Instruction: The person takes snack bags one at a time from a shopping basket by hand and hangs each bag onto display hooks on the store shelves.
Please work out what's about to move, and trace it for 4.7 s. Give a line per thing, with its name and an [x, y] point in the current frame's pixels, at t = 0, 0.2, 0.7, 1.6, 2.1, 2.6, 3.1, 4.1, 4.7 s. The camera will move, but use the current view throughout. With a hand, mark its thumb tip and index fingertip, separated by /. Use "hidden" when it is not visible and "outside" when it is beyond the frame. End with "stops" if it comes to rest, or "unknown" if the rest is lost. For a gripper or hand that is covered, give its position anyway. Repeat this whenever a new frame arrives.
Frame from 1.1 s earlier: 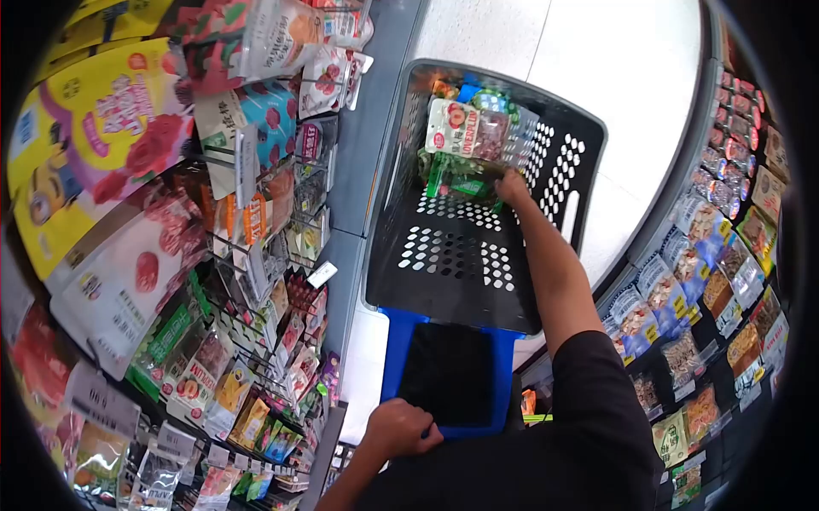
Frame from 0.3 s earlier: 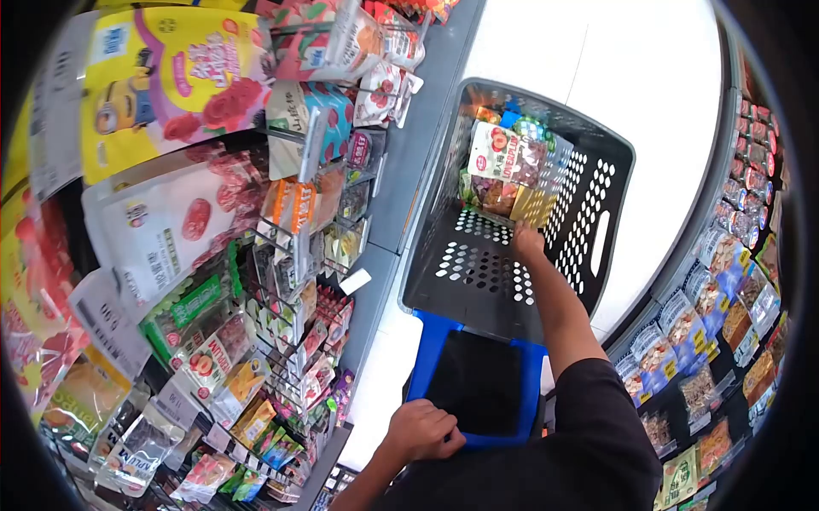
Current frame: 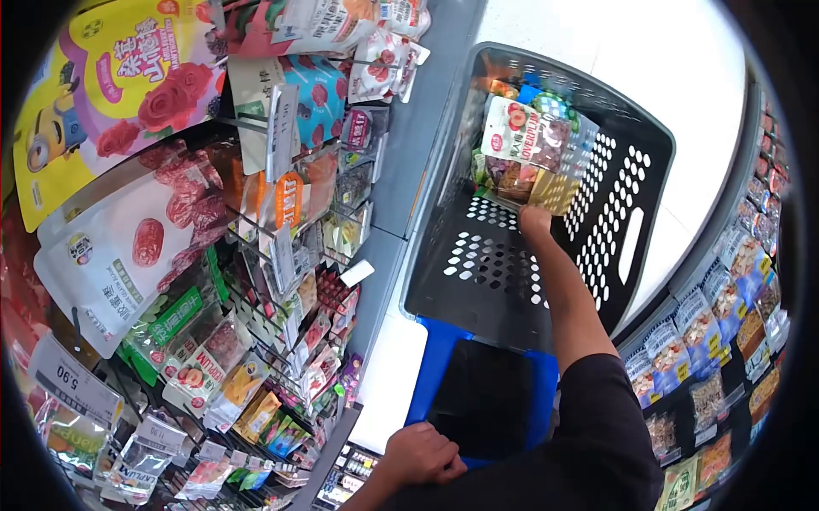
green raisin snack bag: [496, 201] [497, 201] [501, 260] [308, 493] [232, 501] [239, 483] [211, 510] [249, 363] [222, 356]
left hand: [457, 453]/[442, 458] [451, 453]/[441, 459] [445, 461]/[439, 458] outside outside [222, 501]/[220, 501] outside [187, 410]/[208, 392] [166, 419]/[187, 400]
right hand: [524, 214]/[526, 215] [521, 221]/[524, 224] [539, 315]/[543, 316] outside outside outside outside [212, 399]/[209, 379] [183, 386]/[179, 361]

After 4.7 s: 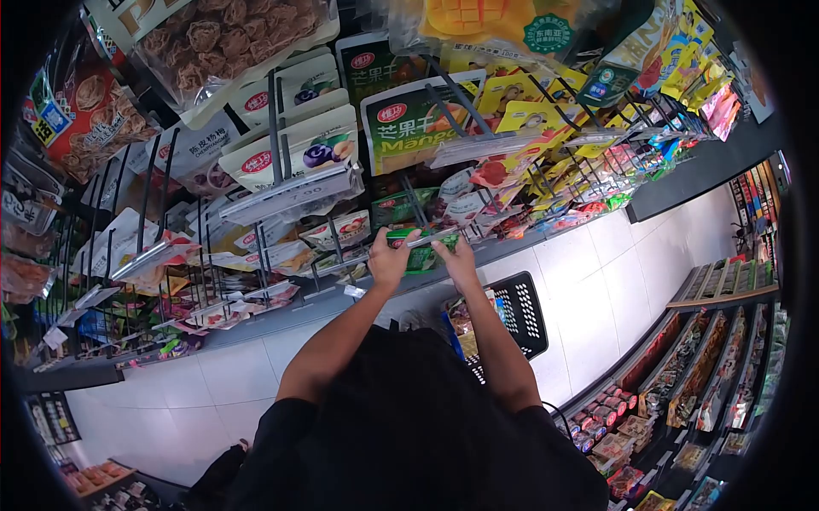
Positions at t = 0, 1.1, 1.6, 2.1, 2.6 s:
green raisin snack bag: [418, 252] [410, 219] [400, 215] stops
black shopping basket with blue handle: [499, 322] [500, 326] [494, 332] [492, 330] [513, 312]
left hand: [419, 233]/[397, 238] [409, 218]/[390, 227] [400, 255]/[387, 248] [448, 353]/[450, 346] [469, 352]/[489, 339]
right hand: [434, 242]/[441, 237] [449, 301]/[457, 297] [445, 349]/[457, 350] [445, 364]/[454, 364] [484, 355]/[486, 349]

